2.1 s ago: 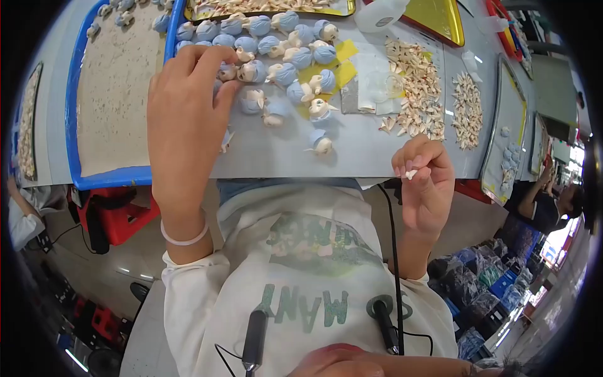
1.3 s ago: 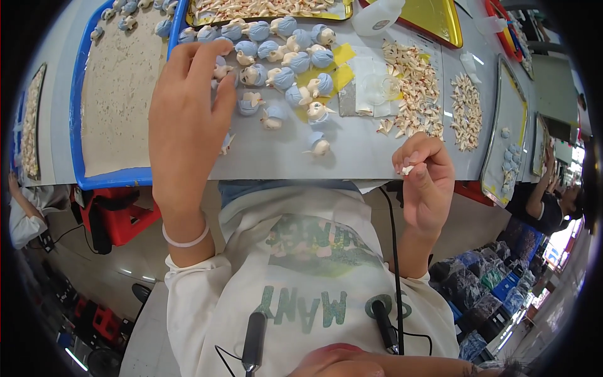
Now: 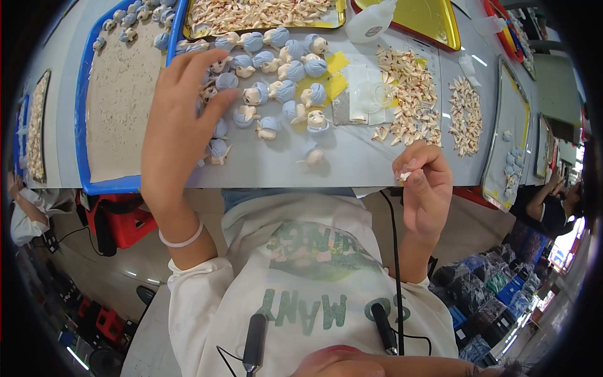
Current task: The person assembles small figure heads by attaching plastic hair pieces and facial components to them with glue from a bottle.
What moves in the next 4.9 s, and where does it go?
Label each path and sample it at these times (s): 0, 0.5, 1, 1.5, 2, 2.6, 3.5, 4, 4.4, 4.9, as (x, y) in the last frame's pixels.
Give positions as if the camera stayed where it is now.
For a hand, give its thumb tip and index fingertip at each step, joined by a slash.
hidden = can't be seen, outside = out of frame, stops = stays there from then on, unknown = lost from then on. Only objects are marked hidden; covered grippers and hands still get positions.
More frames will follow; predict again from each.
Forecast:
blue-haired figure head: (162, 41) (162, 41) (162, 41) (162, 41) (162, 41) (162, 41) (162, 41) (162, 41) (162, 41) (152, 55)
blue-haired figure head: hidden (223, 44) (218, 56) (204, 67) (193, 50) (178, 52) (181, 48) stops
left hand: (226, 88)/(222, 55) (233, 45)/(231, 30) (229, 57)/(231, 40) (205, 73)/(205, 48) (179, 68)/(182, 47) (165, 86)/(176, 50) (180, 71)/(182, 53) (203, 130)/(204, 103) (166, 124)/(166, 102) (151, 62)/(155, 44)
right hand: (409, 174)/(413, 168) (404, 173)/(408, 168) (409, 173)/(414, 167) (411, 172)/(416, 167) (407, 175)/(412, 168) (410, 172)/(414, 166) (410, 170)/(413, 165) (415, 170)/(418, 165) (416, 173)/(418, 168) (421, 177)/(422, 172)

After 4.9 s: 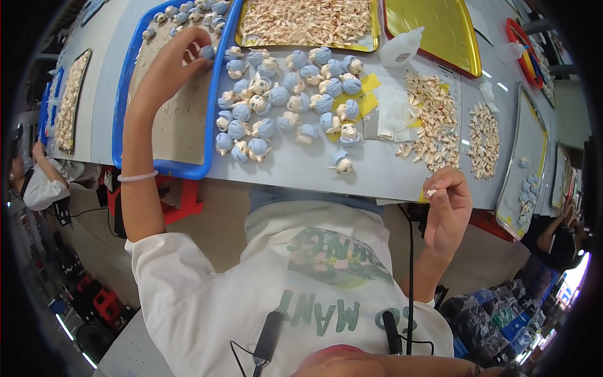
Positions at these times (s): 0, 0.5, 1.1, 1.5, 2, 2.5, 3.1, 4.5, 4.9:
blue-haired figure head: (207, 53) (270, 160) (341, 172) (354, 196) (369, 209) (345, 175) (325, 157) (312, 157) (314, 156)
small cream plastic ear piece: (432, 192) (421, 187) (402, 200) (373, 206) (379, 211) hidden hidden hidden hidden
small cream plastic ear piece: hidden hidden hidden hidden hidden hidden (460, 133) (470, 147) (465, 150)
left hand: (205, 59)/(210, 44) (256, 173)/(273, 136) (343, 192)/(343, 150) (363, 223)/(353, 177) (371, 219)/(375, 194) (351, 195)/(350, 161) (332, 178)/(317, 140) (316, 179)/(313, 148) (323, 181)/(311, 147)
right hand: (438, 192)/(439, 188) (427, 185)/(431, 180) (404, 200)/(412, 191) (372, 211)/(385, 198) (369, 221)/(388, 206) (447, 163)/(457, 153) (461, 136)/(463, 133) (475, 144)/(470, 134) (473, 163)/(472, 150)

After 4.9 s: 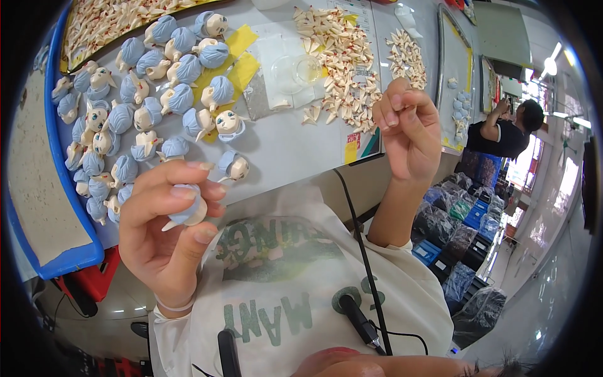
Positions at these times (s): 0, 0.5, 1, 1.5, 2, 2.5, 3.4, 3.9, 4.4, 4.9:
blue-haired figure head: (187, 205) (198, 208) (201, 214) (245, 215) (276, 224) (401, 143) hidden hidden hidden hidden
blue-haired figure head: (234, 166) (234, 166) (234, 166) (234, 166) (234, 166) (234, 166) (239, 214) (228, 200) (217, 209) (213, 214)
small cream plastic ear piece: (395, 96) (389, 110) (314, 73) (283, 214) (292, 219) hidden hidden hidden hidden hidden
small cream plastic ear piece: hidden hidden hidden hidden hidden hidden (367, 74) (386, 99) (349, 66) (337, 54)
left hand: (217, 229)/(178, 192) (228, 244)/(188, 195) (217, 270)/(190, 192) (260, 257)/(232, 187) (292, 251)/(266, 204) (288, 229)/(282, 199) (256, 236)/(232, 201) (239, 233)/(230, 182) (235, 248)/(212, 181) (221, 249)/(212, 188)
right hand: (410, 112)/(407, 96) (384, 110)/(395, 97) (326, 60)/(320, 53) (285, 213)/(297, 196) (287, 222)/(308, 210) (403, 154)/(404, 115) (375, 77)/(378, 70) (393, 95)/(401, 80) (359, 70)/(351, 55) (348, 54)/(345, 41)

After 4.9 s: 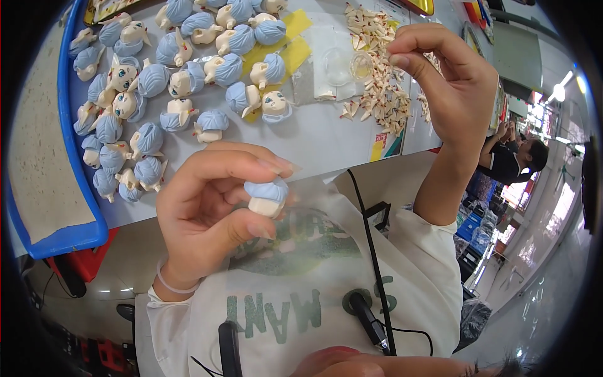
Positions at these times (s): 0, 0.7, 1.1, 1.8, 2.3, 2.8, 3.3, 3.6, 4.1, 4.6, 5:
blue-haired figure head: (267, 197) (274, 187) (302, 186) (309, 209) (313, 223) (335, 216) (466, 137) hidden hidden hidden hidden
blue-haired figure head: (122, 74) (122, 74) (122, 74) (122, 74) (122, 74) hidden hidden hidden hidden (235, 180) (291, 192)
small cream plastic ear piece: (389, 57) (374, 69) (334, 198) (330, 204) (328, 220) hidden hidden hidden hidden hidden hidden
left hand: (267, 236)/(262, 169) (280, 228)/(275, 161) (300, 222)/(285, 152) (312, 242)/(289, 177) (312, 253)/(295, 191) (328, 237)/(310, 207) (195, 142)/(144, 68) (177, 116)/(163, 64) (156, 120)/(151, 94) (237, 217)/(192, 160) (285, 211)/(257, 167)
right hand: (398, 59)/(399, 47) (394, 68)/(400, 61) (342, 200)/(387, 187) (326, 205)/(356, 213) (319, 218)/(343, 213) (339, 231)/(341, 188) (461, 138)/(464, 132) (465, 122)/(474, 115) (412, 106)/(415, 95) (403, 103)/(407, 98) (397, 96)/(400, 94)

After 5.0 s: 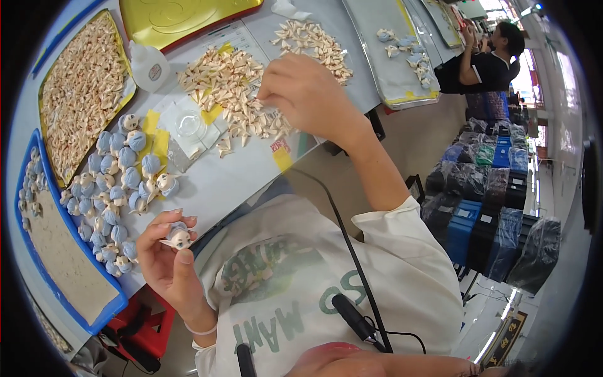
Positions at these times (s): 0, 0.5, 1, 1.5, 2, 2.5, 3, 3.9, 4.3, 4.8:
blue-haired figure head: (179, 237) (191, 242) (183, 245) (176, 239) (171, 234) (163, 233) (175, 236) hidden hidden (155, 246)
small cream plastic ear piece: hidden hidden hidden hidden (276, 92) (263, 132) (210, 215) (229, 225) (234, 113) (196, 117)
left hand: (190, 249)/(166, 228) (209, 245)/(189, 226) (204, 248)/(182, 230) (196, 246)/(174, 228) (194, 245)/(173, 226) (195, 248)/(175, 220) (208, 238)/(196, 214) (226, 237)/(219, 226) (211, 239)/(194, 225) (200, 259)/(183, 232)
right hand: (272, 101)/(273, 98) (275, 99)/(274, 99) (272, 104)/(266, 98) (273, 91)/(263, 85) (283, 91)/(268, 82) (266, 134)/(253, 123) (236, 208)/(210, 210) (239, 224)/(233, 216) (233, 113)/(233, 107) (205, 109)/(202, 99)

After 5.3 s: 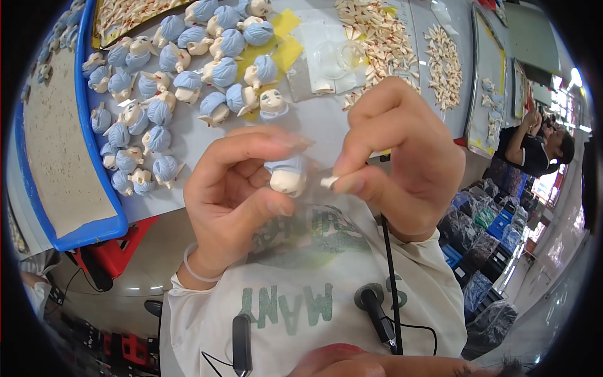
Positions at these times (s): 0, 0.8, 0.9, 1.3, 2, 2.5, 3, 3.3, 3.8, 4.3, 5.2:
blue-haired figure head: (286, 176) (355, 188) (360, 192) (490, 112) hidden hidden hidden hidden hidden hidden hidden
blue-haired figure head: (214, 107) (214, 107) (214, 107) (215, 119) (264, 166) (267, 177) (258, 182) (267, 184) (277, 188) (272, 187) (260, 186)
small cream plastic ear piece: (329, 181) (359, 192) (370, 183) hidden hidden hidden hidden hidden hidden hidden hidden
small cream plastic ear piece: hidden hidden hidden hidden hidden hidden (405, 75) (417, 96) (344, 174) (330, 207) (354, 56)
left hand: (291, 216)/(279, 146) (341, 212)/(345, 192) (340, 207)/(350, 189) (220, 128)/(217, 100) (269, 186)/(252, 152) (271, 197)/(256, 164) (265, 202)/(250, 170) (271, 229)/(249, 164) (314, 214)/(295, 169) (307, 208)/(320, 215) (287, 233)/(264, 159)
right hand: (345, 186)/(354, 158) (352, 216)/(361, 162) (370, 213)/(374, 162) (488, 110)/(492, 103) (395, 76)/(397, 72) (398, 78)/(403, 73) (412, 84)/(420, 79) (420, 106)/(428, 90) (347, 181)/(364, 158) (329, 224)/(334, 195) (373, 50)/(381, 35)

